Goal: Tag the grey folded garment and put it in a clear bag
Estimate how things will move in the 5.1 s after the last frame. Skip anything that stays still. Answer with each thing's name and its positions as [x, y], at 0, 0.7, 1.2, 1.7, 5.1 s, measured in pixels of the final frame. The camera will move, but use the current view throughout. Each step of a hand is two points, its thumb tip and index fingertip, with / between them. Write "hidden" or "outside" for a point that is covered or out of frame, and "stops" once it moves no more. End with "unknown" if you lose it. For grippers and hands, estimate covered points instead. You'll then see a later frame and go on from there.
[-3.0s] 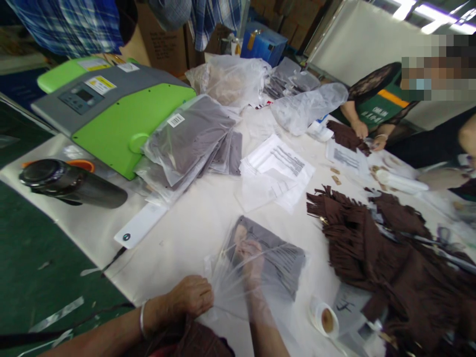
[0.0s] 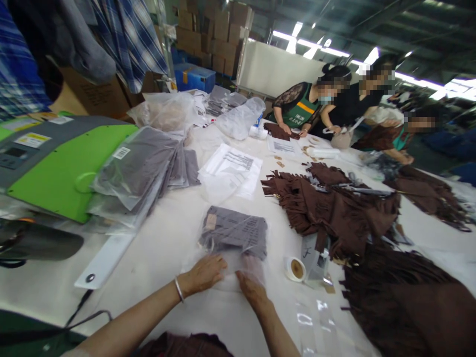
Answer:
small whitish packet: hidden hidden hidden [212, 304] [239, 237]
left hand: [222, 274]/[224, 269] [188, 308]/[196, 297] unknown
right hand: [239, 272]/[238, 263] [215, 305]/[209, 284] unknown

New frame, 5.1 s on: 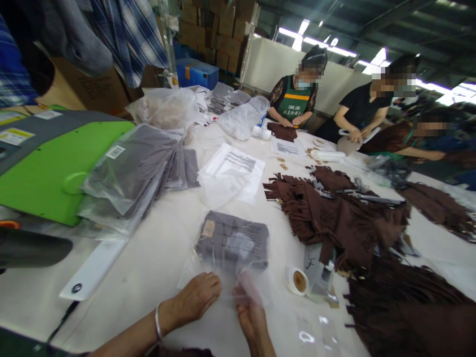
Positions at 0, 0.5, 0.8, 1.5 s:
left hand: [215, 295]/[216, 299] [210, 295]/[213, 295] [210, 294]/[212, 292] [223, 303]/[228, 284]

